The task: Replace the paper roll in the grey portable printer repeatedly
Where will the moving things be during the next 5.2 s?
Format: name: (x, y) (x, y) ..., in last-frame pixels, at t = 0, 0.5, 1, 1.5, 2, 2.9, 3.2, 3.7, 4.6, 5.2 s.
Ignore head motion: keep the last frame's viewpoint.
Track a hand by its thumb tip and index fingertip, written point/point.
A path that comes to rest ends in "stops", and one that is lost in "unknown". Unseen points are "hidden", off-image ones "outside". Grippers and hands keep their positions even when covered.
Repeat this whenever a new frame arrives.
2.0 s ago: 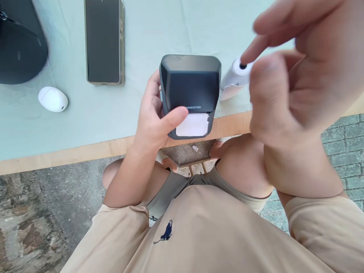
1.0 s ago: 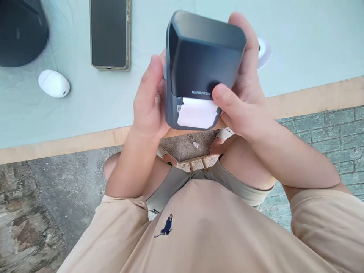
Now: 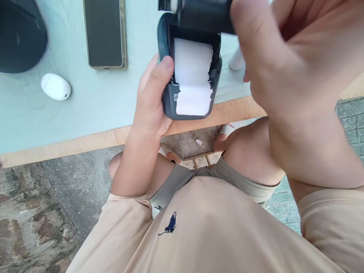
grey portable printer: (189, 68) (180, 75) (180, 72) (184, 65) (185, 64) (181, 70) (180, 73) (183, 68) (198, 63) (200, 70)
thin white paper roll with wide black core: (193, 67) (198, 68) hidden hidden outside stops
thick white paper roll with narrow core: (237, 59) (237, 59) (237, 59) (237, 59) (237, 59) (194, 34) (189, 42) (189, 69) (204, 86) (206, 104)
left hand: (146, 29)/(186, 61) (165, 47)/(180, 60) (152, 40)/(178, 60) (156, 35)/(186, 57) (149, 37)/(184, 52) (158, 39)/(185, 49) (152, 46)/(183, 49) (157, 66)/(178, 58) (198, 115)/(187, 25) (201, 116)/(172, 33)

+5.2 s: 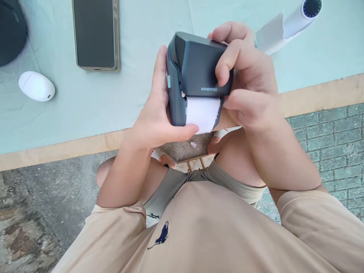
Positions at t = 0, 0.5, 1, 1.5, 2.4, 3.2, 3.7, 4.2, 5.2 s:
grey portable printer: (198, 80) (201, 80) (197, 83) (194, 81) (195, 70) (190, 78) (191, 78) (191, 78) (191, 73)
thin white paper roll with wide black core: (296, 23) (296, 23) (296, 23) (296, 23) (296, 23) (296, 23) (294, 20) outside (190, 68)
thick white paper roll with narrow core: (202, 112) (203, 118) (195, 119) (192, 118) (197, 85) (283, 47) (244, 71) stops
left hand: (198, 125)/(170, 41) (189, 136)/(184, 42) (182, 91)/(180, 53) (155, 66)/(175, 48) (178, 74)/(180, 48) (172, 67)/(173, 44) (174, 64)/(176, 44) (177, 67)/(175, 42) (179, 77)/(175, 47)
right hand: (224, 106)/(221, 87) (216, 99)/(206, 50) (210, 95)/(199, 57) (207, 109)/(198, 47) (201, 90)/(191, 62) (245, 71)/(267, 43) (262, 55)/outside (320, 21)/outside (208, 76)/(200, 77)

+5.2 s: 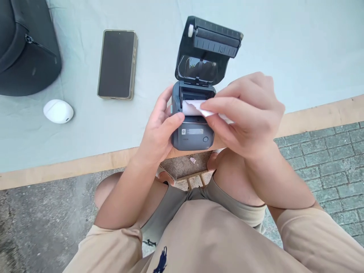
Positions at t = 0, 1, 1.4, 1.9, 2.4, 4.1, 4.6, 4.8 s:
grey portable printer: (194, 106) (195, 115) (192, 118) (183, 110) (179, 110) (182, 105) (187, 103) (186, 103)
thin white paper roll with wide black core: (195, 108) (197, 139) (192, 151) (180, 139) (178, 141) (320, 57) (294, 71) (294, 71)
left hand: (185, 111)/(182, 87) (186, 133)/(185, 91) (173, 120)/(187, 108) (149, 97)/(183, 104) (144, 95)/(174, 97) (168, 99)/(179, 96) (161, 96)/(187, 99) (158, 98)/(184, 95)
right hand: (208, 110)/(202, 111) (210, 139)/(205, 111) (205, 139)/(214, 78) (193, 121)/(204, 69) (184, 135)/(197, 64) (285, 69)/(311, 50) (246, 97)/(224, 92) (245, 101)/(225, 95)

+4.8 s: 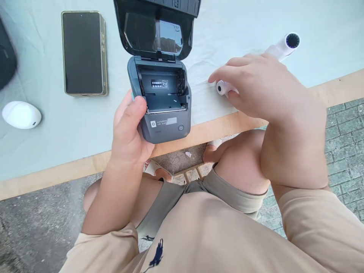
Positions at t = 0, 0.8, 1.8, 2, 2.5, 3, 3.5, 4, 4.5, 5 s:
grey portable printer: (161, 95) (156, 94) (156, 95) (157, 96) (158, 104) (159, 101) (152, 90) (154, 95) (161, 94) (163, 105)
thick white paper roll with narrow core: (225, 86) (218, 47) hidden hidden (152, 87) (150, 87) (142, 102) (152, 109) (167, 111) (168, 141)
left hand: (126, 91)/(157, 85) (127, 92)/(151, 77) (139, 93)/(151, 84) (137, 94)/(149, 84) (140, 93)/(154, 86) (141, 93)/(155, 87) (134, 94)/(148, 92) (153, 114)/(144, 85) (169, 127)/(149, 85) (157, 112)/(155, 87)
right hand: (232, 88)/(211, 83) (213, 59)/(220, 56) (201, 77)/(209, 24) (186, 83)/(185, 35) (167, 99)/(174, 79) (162, 101)/(164, 70) (165, 130)/(168, 128) (168, 121)/(173, 48) (187, 53)/(177, 32) (170, 118)/(163, 67)

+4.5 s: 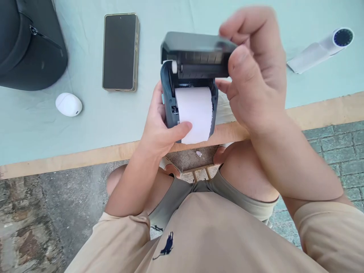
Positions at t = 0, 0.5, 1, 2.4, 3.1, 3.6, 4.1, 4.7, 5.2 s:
grey portable printer: (190, 91) (191, 102) (192, 102) (196, 102) (193, 99) (195, 98) (193, 99) (189, 99) (195, 95)
thin white paper roll with wide black core: (325, 49) (325, 49) (325, 49) (325, 49) (325, 49) (324, 45) (242, 80) (197, 107) (199, 109)
thick white paper roll with narrow core: (194, 108) (194, 136) (196, 131) (266, 70) (258, 69) stops
left hand: (193, 124)/(177, 81) (186, 108)/(183, 84) (154, 84)/(186, 83) (178, 97)/(187, 85) (178, 94)/(185, 80) (176, 92)/(185, 81) (180, 92)/(187, 79) (178, 98)/(183, 87) (197, 121)/(186, 82)
right hand: (227, 52)/(216, 30) (198, 115)/(195, 65) (218, 100)/(213, 60) (258, 95)/(265, 49) (245, 87)/(262, 43) (304, 61)/(334, 9) (215, 106)/(216, 69) (201, 117)/(204, 117) unknown

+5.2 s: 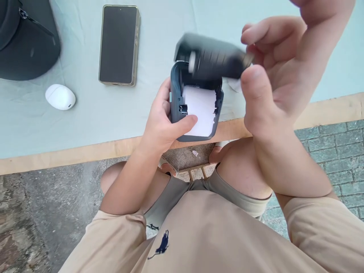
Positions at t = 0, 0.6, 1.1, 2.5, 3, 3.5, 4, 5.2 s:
grey portable printer: (197, 91) (198, 103) (197, 101) (195, 99) (197, 96) (198, 97) stops
thin white paper roll with wide black core: (200, 106) (196, 133) (197, 129) (338, 36) (294, 54) (302, 53) hidden hidden
thick white paper roll with narrow core: (258, 69) (258, 69) (258, 69) (258, 69) (258, 69) (242, 72) (278, 52) (203, 108)
left hand: (199, 117)/(188, 79) (194, 111)/(190, 84) (158, 83)/(189, 78) (177, 84)/(189, 79) (176, 83)/(191, 78) (177, 83)/(191, 75) (178, 83)/(191, 75) (202, 122)/(192, 76)

